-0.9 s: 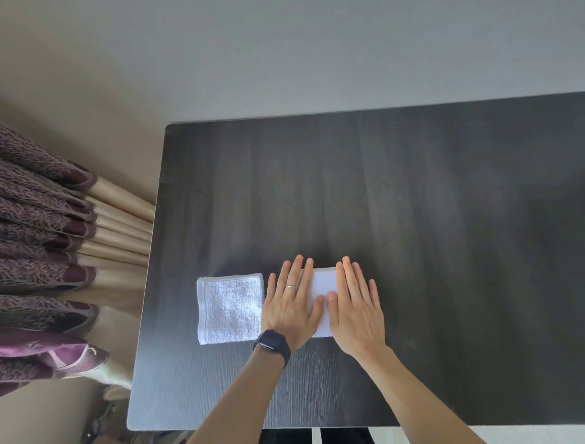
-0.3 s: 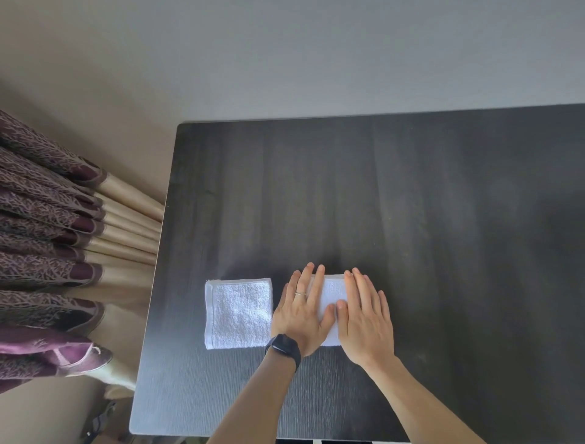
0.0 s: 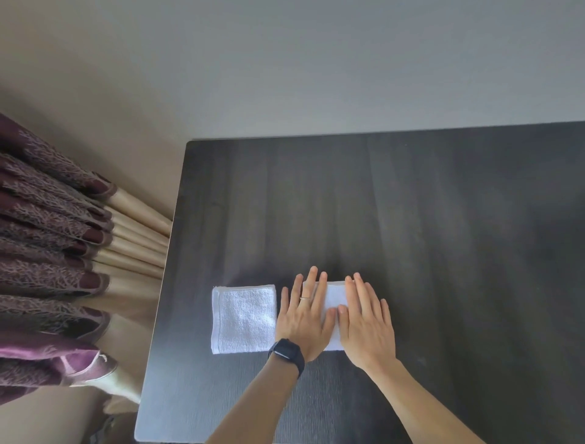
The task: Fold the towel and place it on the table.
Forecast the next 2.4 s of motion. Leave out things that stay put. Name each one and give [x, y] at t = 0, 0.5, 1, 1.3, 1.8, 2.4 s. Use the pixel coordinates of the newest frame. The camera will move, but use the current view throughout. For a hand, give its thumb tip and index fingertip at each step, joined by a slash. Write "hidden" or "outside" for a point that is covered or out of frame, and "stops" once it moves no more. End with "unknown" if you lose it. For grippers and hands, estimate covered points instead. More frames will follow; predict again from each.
folded white towel: [244, 320] [246, 319] [253, 317] [247, 319] [249, 283] [239, 158]
folded white towel: [335, 314] [336, 316] [314, 314] [310, 315] [310, 279] [287, 154]
left hand: [333, 306]/[320, 275] [237, 316]/[210, 303] [245, 318]/[232, 306] [256, 356]/[237, 312] [236, 313]/[251, 281] [231, 178]/[245, 154]
right hand: [346, 306]/[353, 282] [343, 321]/[359, 310] [315, 321]/[324, 312] [306, 351]/[333, 305] [319, 314]/[308, 281] [295, 174]/[287, 153]

